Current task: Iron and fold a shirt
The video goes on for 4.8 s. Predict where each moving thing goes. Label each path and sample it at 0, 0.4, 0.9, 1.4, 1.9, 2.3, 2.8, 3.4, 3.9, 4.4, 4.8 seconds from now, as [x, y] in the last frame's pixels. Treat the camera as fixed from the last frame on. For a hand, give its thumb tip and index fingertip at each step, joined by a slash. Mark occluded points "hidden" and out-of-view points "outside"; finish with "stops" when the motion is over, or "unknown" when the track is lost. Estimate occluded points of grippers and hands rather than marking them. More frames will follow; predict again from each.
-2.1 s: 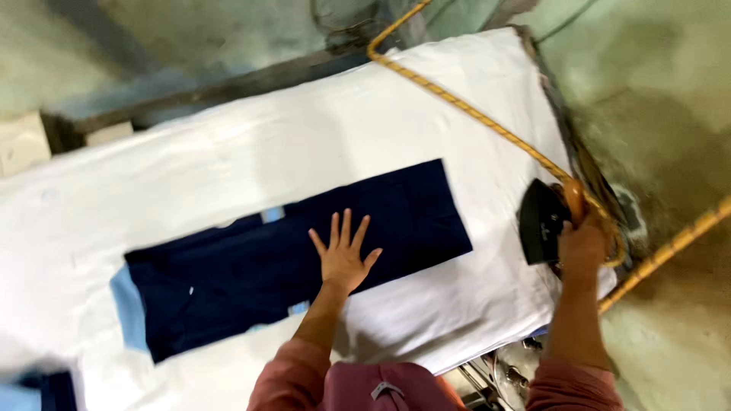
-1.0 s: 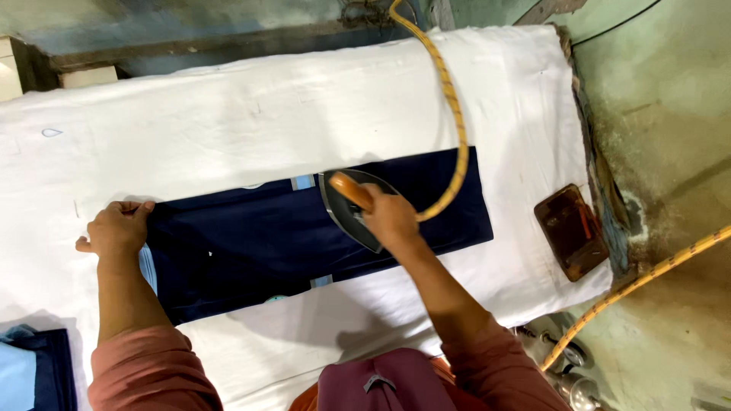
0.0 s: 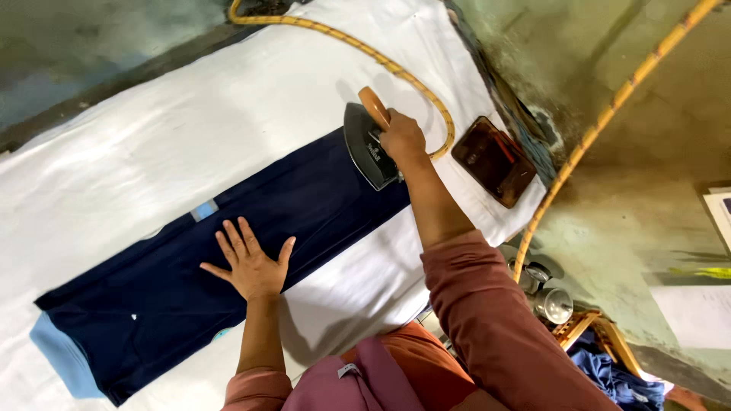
navy polo shirt with light blue collar: [228, 263] [228, 263] [228, 263] [228, 263] [224, 260] [177, 292] [168, 301] [185, 286] [185, 286] [186, 289] [126, 329]
black steam iron with wooden handle: [375, 143] [413, 198] [475, 167] [480, 161] stops
left hand: [292, 239]/[241, 218] [294, 243]/[241, 222] [367, 237]/[340, 201] [378, 248]/[365, 208] [344, 237]/[323, 205] [339, 238]/[314, 205] [238, 235]/[239, 225] [280, 251]/[249, 231] [280, 243]/[243, 222] [326, 275]/[294, 233] [154, 315]/[175, 302]
right hand: [384, 134]/[387, 112] [433, 200]/[435, 183] [484, 170]/[526, 134] [482, 143]/[518, 113] [368, 164]/[388, 154] [322, 180]/[326, 154] [272, 219]/[262, 197] [263, 208]/[257, 179] [338, 244]/[344, 232] [315, 239]/[325, 237] [207, 279]/[192, 254]

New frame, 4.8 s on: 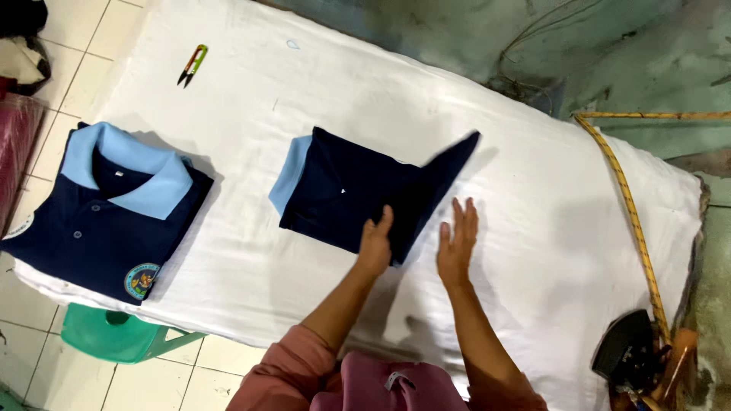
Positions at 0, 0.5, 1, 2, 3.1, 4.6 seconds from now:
navy polo shirt with light blue collar: [365, 194] [335, 189] [342, 189] [341, 195] [437, 225] [443, 238]
left hand: [388, 204]/[396, 210] [285, 202]/[290, 192] [292, 183]/[283, 163] [296, 208]/[279, 209] [425, 174]/[442, 169] [438, 176]/[425, 176]
right hand: [445, 220]/[453, 198] [359, 217]/[361, 191] [391, 155]/[398, 156] [316, 152]/[321, 130] [471, 279]/[491, 265] [469, 247]/[490, 230]

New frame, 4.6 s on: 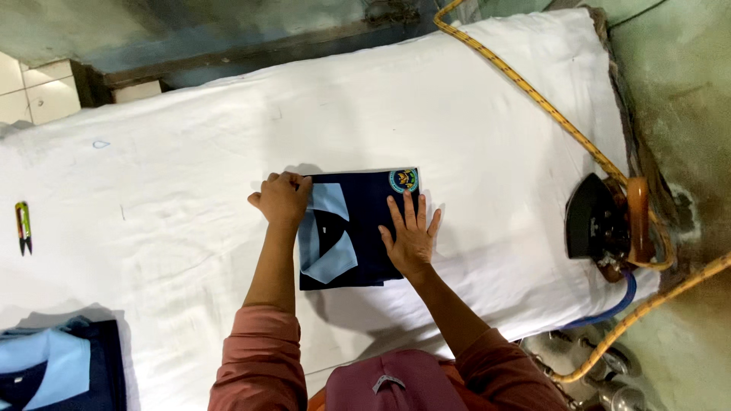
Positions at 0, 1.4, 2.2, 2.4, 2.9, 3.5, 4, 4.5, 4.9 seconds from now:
black steam iron with wooden handle: [605, 221] [605, 221] [605, 221] [602, 221] [601, 212] [587, 217] [387, 211] [333, 195] [390, 228]
left hand: [311, 179]/[300, 185] [321, 286]/[312, 289] [318, 287]/[312, 290] [316, 291]/[310, 288] [282, 217]/[283, 216] [275, 215]/[261, 206] [330, 259]/[308, 236] stops
right hand: [379, 227]/[390, 197] [406, 281]/[400, 280] [473, 260]/[466, 256] [592, 236]/[628, 217] [613, 216]/[641, 216] [591, 219]/[615, 246] [395, 214]/[396, 168] [335, 183]/[337, 183] [403, 226]/[400, 219]

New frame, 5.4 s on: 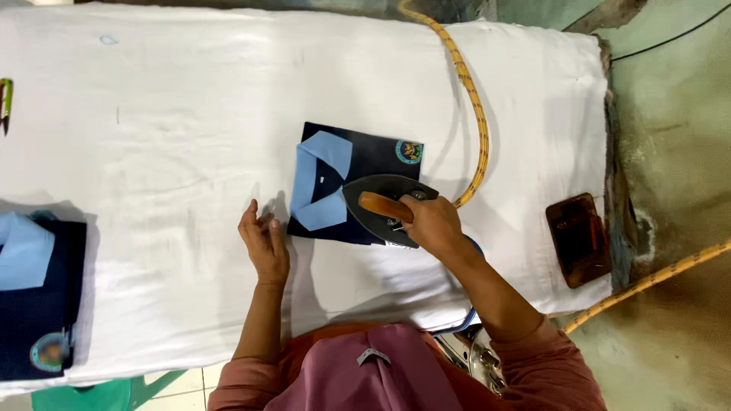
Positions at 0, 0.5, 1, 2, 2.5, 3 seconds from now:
navy polo shirt with light blue collar: [354, 186] [354, 186] [354, 186] [354, 192] [356, 197] [6, 350]
black steam iron with wooden handle: [391, 209] [330, 229] [446, 262] [574, 243] hidden hidden
left hand: [273, 222]/[253, 204] [240, 251]/[234, 235] [314, 253]/[306, 235] [291, 234]/[286, 233] [301, 238]/[300, 244] outside
right hand: [406, 220]/[401, 203] [342, 239]/[331, 221] [461, 271]/[457, 250] [430, 164]/[427, 150] [332, 154]/[330, 141] [113, 330]/[106, 303]

